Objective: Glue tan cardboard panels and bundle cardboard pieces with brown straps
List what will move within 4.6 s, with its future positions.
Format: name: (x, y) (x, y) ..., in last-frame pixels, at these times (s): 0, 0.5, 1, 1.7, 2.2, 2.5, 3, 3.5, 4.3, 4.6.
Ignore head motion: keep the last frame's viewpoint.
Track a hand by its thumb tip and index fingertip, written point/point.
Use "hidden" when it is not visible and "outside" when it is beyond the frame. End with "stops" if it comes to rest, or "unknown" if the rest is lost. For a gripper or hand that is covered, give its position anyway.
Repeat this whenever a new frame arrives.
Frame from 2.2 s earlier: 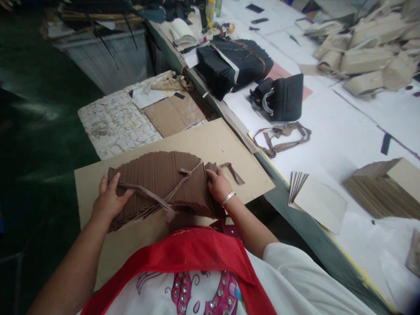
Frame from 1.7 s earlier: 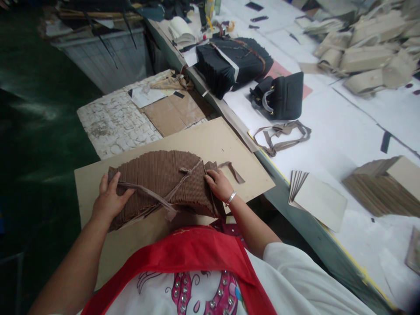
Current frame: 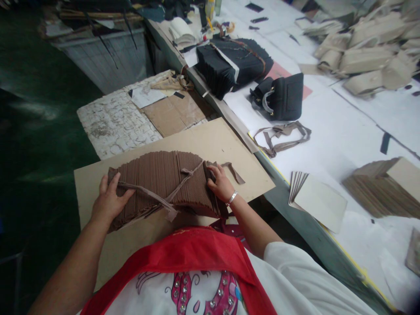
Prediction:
strapped bundle of brown cardboard pieces: (167, 184) (167, 184) (167, 183) (166, 184) (165, 184) (165, 184) (164, 184) (163, 185) (160, 185) (159, 186)
right hand: (210, 181)/(207, 169) (205, 179)/(206, 176) (207, 179)/(206, 176) (206, 182)/(204, 178) (203, 181)/(203, 177) (204, 185)/(203, 173) (200, 184)/(201, 181) (202, 184)/(201, 177) (195, 184)/(197, 181) (197, 184)/(197, 181)

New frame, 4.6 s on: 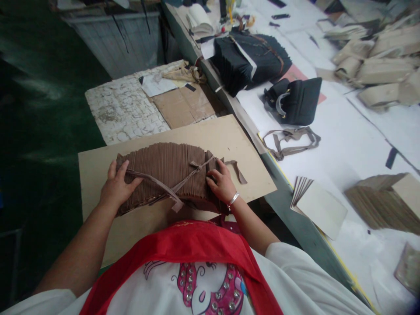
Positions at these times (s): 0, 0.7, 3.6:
right hand: (208, 179)/(208, 176) (211, 182)/(213, 161) (318, 186)/(315, 181)

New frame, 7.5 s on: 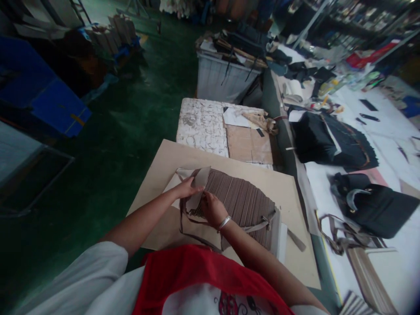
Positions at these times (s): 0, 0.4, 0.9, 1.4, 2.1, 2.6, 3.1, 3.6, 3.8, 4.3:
strapped bundle of brown cardboard pieces: (235, 204) (233, 205) (226, 201) (223, 200) (225, 203) (227, 203) stops
left hand: (203, 188)/(197, 179) (195, 182)/(198, 180) (195, 187)/(193, 184) (195, 189)/(195, 184) (199, 188)/(193, 182) (204, 188)/(195, 180) (202, 190)/(199, 183) (196, 188)/(202, 172) (198, 187)/(205, 177) (198, 186)/(204, 179)
right hand: (203, 201)/(202, 196) (189, 205)/(191, 202) (208, 176)/(208, 172) (209, 176)/(208, 174) (204, 176)/(206, 174) (206, 178)/(206, 176) (206, 178)/(206, 175) (214, 183)/(208, 172) (212, 180)/(208, 174) (210, 179)/(208, 176)

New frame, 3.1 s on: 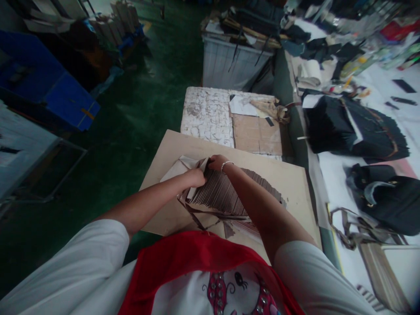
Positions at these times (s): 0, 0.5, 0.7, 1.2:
left hand: (204, 178)/(202, 172) (198, 176)/(204, 161) (200, 175)/(207, 166) (200, 175)/(206, 168)
right hand: (209, 168)/(209, 164) (217, 172)/(211, 162) (215, 170)/(211, 163) (213, 169)/(211, 165)

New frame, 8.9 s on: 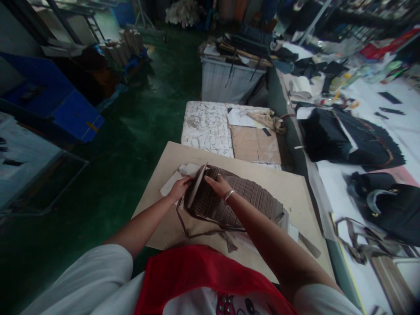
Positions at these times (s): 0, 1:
small stack of brown-edged cardboard panels: (199, 188) (192, 174)
left hand: (190, 181)/(194, 178) (182, 176)/(180, 176)
right hand: (206, 179)/(210, 179) (189, 169)/(196, 169)

